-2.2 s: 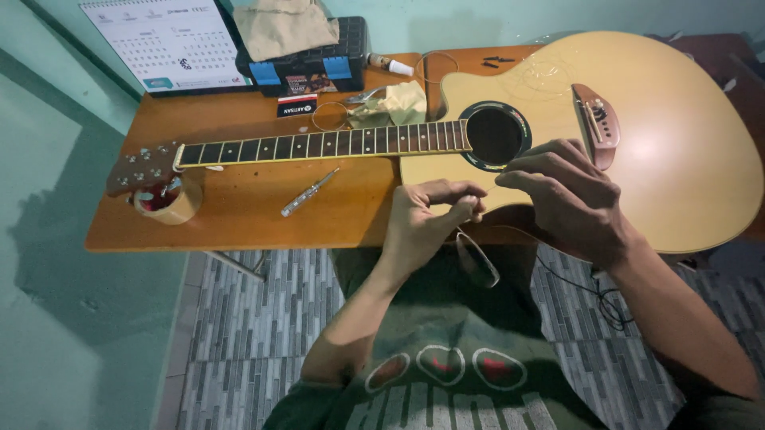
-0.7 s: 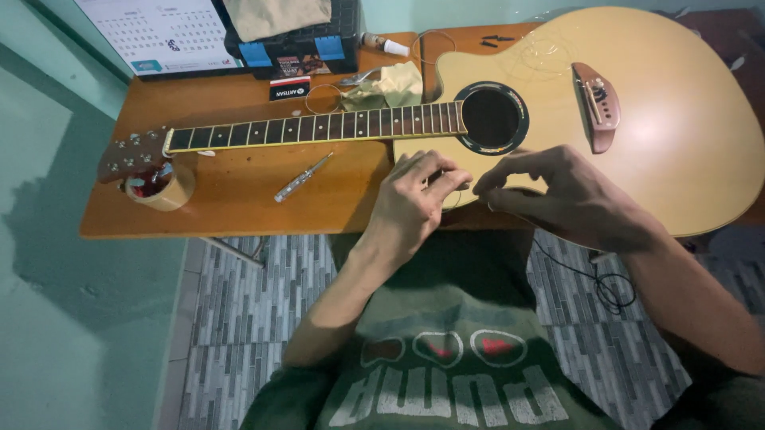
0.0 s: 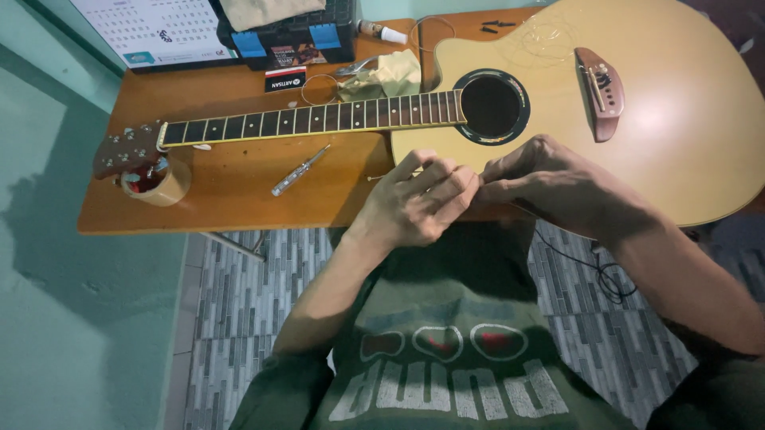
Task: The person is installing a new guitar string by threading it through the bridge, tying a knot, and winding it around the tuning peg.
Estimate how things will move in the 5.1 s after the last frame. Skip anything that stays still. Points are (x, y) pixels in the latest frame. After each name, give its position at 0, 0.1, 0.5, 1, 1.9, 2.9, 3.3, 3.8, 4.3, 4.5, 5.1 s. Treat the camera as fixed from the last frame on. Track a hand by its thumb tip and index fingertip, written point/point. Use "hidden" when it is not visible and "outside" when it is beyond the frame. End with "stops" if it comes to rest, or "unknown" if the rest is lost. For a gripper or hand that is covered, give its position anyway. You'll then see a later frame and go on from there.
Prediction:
coiled guitar string: (460, 191) (461, 192) (420, 185) (420, 185) (457, 226) (443, 228) (452, 257) (474, 257) (495, 259) (483, 257) (436, 237)
left hand: (465, 185)/(476, 182) (476, 200)/(478, 190) (416, 151)/(428, 143) (411, 151)/(424, 142) (477, 192)/(485, 179) (467, 169)/(471, 170) (474, 182)/(484, 181) (487, 202)/(505, 196) (493, 212)/(503, 210) (493, 213)/(503, 207) (481, 201)/(496, 193)
right hand: (487, 207)/(463, 201) (472, 193)/(455, 188) (514, 182)/(492, 179) (515, 195)/(493, 187) (501, 203)/(485, 191) (494, 196)/(477, 168) (500, 176)/(498, 165) (498, 179)/(500, 180) (483, 195)/(502, 187) (481, 204)/(499, 188) (495, 189)/(495, 176)

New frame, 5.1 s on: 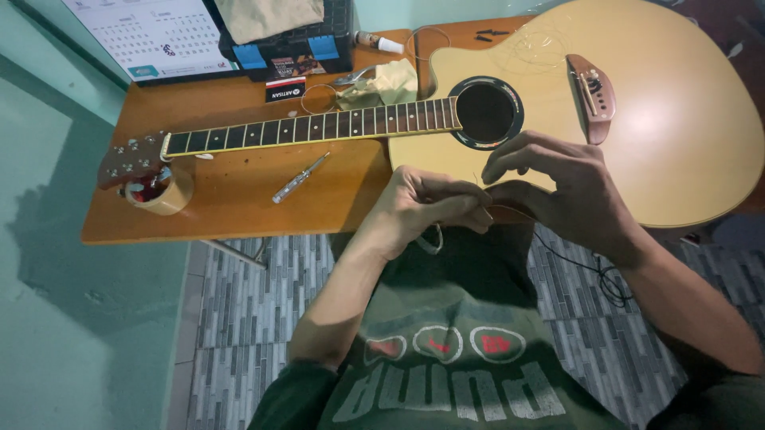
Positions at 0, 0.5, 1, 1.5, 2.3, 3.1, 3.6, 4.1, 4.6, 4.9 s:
coiled guitar string: (432, 239) (446, 252) (406, 257) (460, 204) (452, 254) (491, 256) (479, 210) (455, 184) (476, 189) (479, 193)
left hand: (474, 203)/(489, 195) (479, 214)/(492, 217) (472, 192)/(474, 179) (470, 189)/(468, 192) (468, 190)/(463, 193) (449, 252)/(468, 234) (447, 199)/(456, 193) (442, 182)/(444, 170) (464, 218)/(462, 187) (464, 217)/(462, 191)
right hand: (487, 191)/(488, 178) (486, 185)/(490, 178) (480, 188)/(486, 178) (479, 177)/(479, 184) (476, 190)/(478, 183) (579, 124)/(576, 121) (551, 129)/(539, 123) (499, 156)/(502, 137) (499, 145)/(501, 140) (503, 141)/(507, 138)

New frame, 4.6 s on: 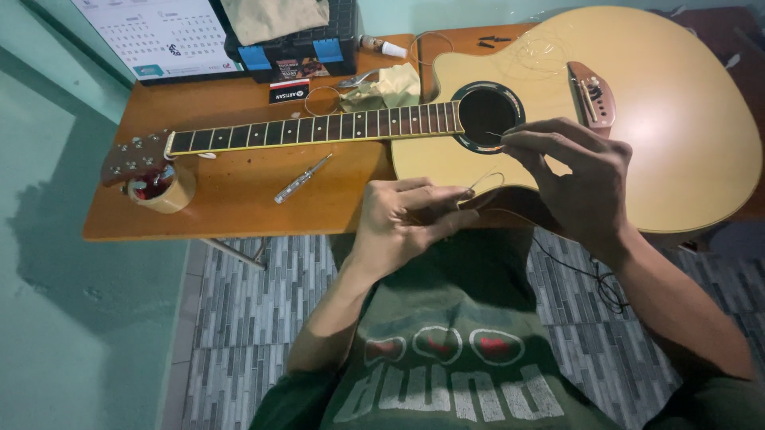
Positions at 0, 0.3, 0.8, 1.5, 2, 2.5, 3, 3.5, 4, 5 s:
coiled guitar string: (480, 191) (483, 194) (467, 191) (462, 177) (455, 205) (463, 186) (480, 187) (477, 202) (473, 203) (472, 213)
left hand: (468, 219)/(466, 189) (468, 218)/(466, 192) (450, 183)/(452, 173) (425, 172)/(432, 164) (429, 193)/(442, 196) (435, 173)/(436, 153) (458, 187)/(464, 174) (467, 173)/(471, 176) (465, 183)/(456, 167) (466, 188)/(468, 193)
right hand: (504, 147)/(506, 143) (507, 144)/(512, 141) (520, 160)/(519, 157) (512, 174)/(513, 130) (516, 150)/(522, 152) (530, 192)/(517, 191) (489, 192)/(487, 177) (490, 177)/(487, 162) (507, 183)/(492, 158) (484, 193)/(492, 186)

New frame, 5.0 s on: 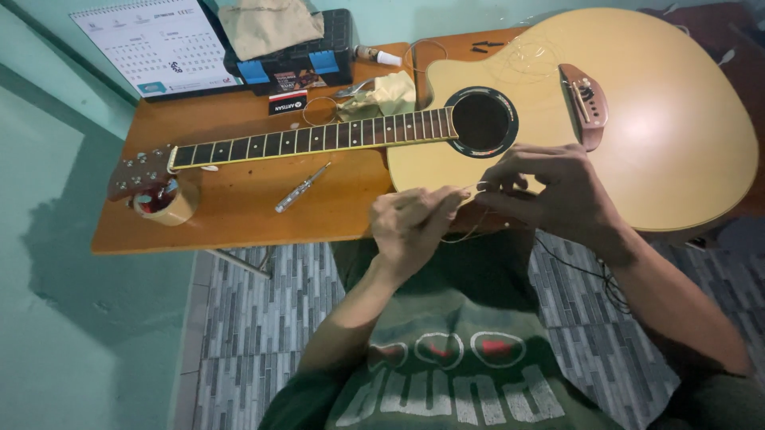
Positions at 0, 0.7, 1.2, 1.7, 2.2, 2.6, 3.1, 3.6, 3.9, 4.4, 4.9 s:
coiled guitar string: (464, 217) (463, 203) (474, 203) (496, 213) (497, 208) (483, 197) (475, 194) (480, 192) (478, 195) (471, 191) (486, 133)
left hand: (456, 194)/(459, 198) (447, 190)/(443, 180) (457, 200)/(451, 189) (472, 217)/(470, 210) (475, 211)/(468, 173) (446, 189)/(455, 181) (445, 184)/(448, 178) (454, 187)/(455, 181) (455, 190)/(461, 186) (448, 189)/(449, 183) (444, 146)/(456, 146)
right hand: (476, 198)/(483, 190) (506, 205)/(503, 199) (472, 205)/(472, 198) (493, 183)/(513, 187) (491, 199)/(498, 177) (486, 202)/(518, 111) (487, 214)/(482, 149) (496, 179)/(493, 161) (488, 188)/(477, 185) (488, 181)/(487, 146) (477, 129)/(480, 130)

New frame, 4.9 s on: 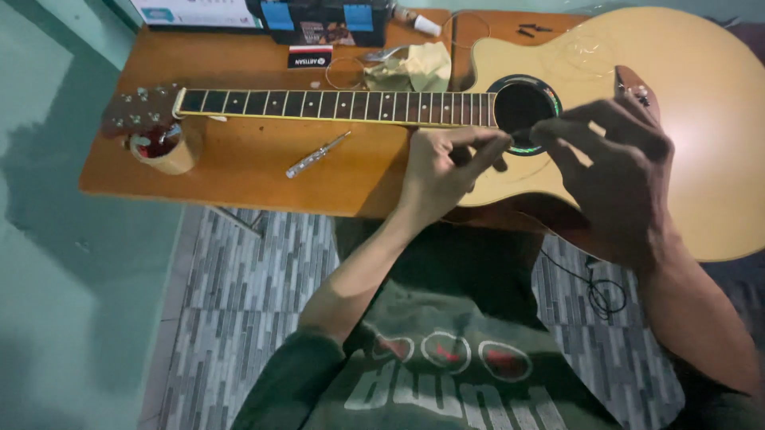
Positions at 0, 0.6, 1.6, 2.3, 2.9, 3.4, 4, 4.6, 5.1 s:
coiled guitar string: (521, 127) (526, 121) (367, 100) (378, 80) (368, 74) stops
clear-handled screwdriver: (317, 155) (317, 155) (317, 155) (317, 155) (315, 158) (394, 135) (607, 115) (605, 120) (596, 126)
left hand: (503, 143)/(510, 142) (376, 132)/(378, 125) (385, 141)/(383, 145) (391, 161)/(381, 163) (347, 144)/(347, 138) (387, 142)/(387, 119) (604, 112)/(621, 96) (599, 123)/(614, 107) (575, 121)/(594, 112)
right hand: (537, 128)/(541, 130) (553, 72)/(560, 77) (379, 54)/(387, 57) (407, 76)/(404, 72) (511, 122)/(506, 110) (650, 134)/(647, 115) (673, 112)/(674, 94) (669, 114)/(665, 102) (669, 108)/(665, 99)

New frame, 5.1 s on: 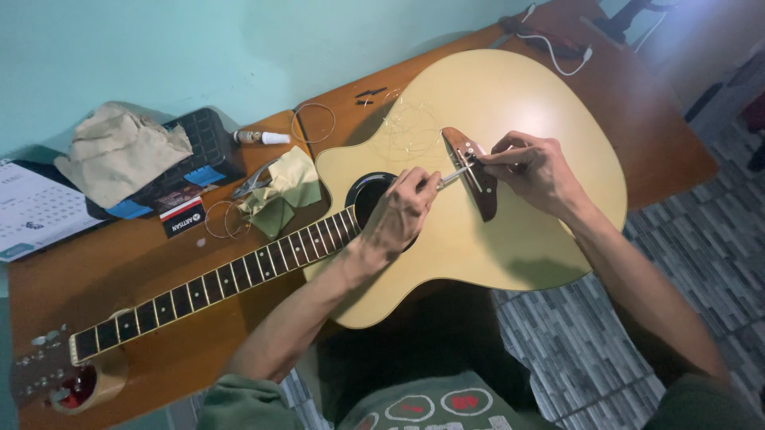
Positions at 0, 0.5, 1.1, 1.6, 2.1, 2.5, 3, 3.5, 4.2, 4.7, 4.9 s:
clear-handled screwdriver: (451, 178) (453, 177) (449, 184) (287, 314) (273, 296) (277, 295) stops
black bridge pin: (473, 159) (473, 160) (474, 159) (468, 164) (355, 63) (368, 89) (348, 85) stops
left hand: (426, 196)/(438, 181) (424, 194)/(434, 190) (432, 201)/(441, 184) (278, 335)/(269, 323) (275, 304)/(260, 293) (278, 301)/(275, 302) (262, 312)/(247, 308) (266, 319)/(262, 312) (271, 314)/(266, 309) (275, 314)/(270, 309) (277, 312)/(272, 310)
right hand: (488, 168)/(481, 162) (488, 171)/(482, 165) (479, 165)/(482, 156) (479, 155)/(481, 150) (365, 58)/(362, 50) (375, 93)/(375, 81) (407, 26)/(406, 27) (479, 154)/(469, 152) (484, 155)/(479, 158) (492, 129)/(488, 132) (480, 149)/(483, 149)

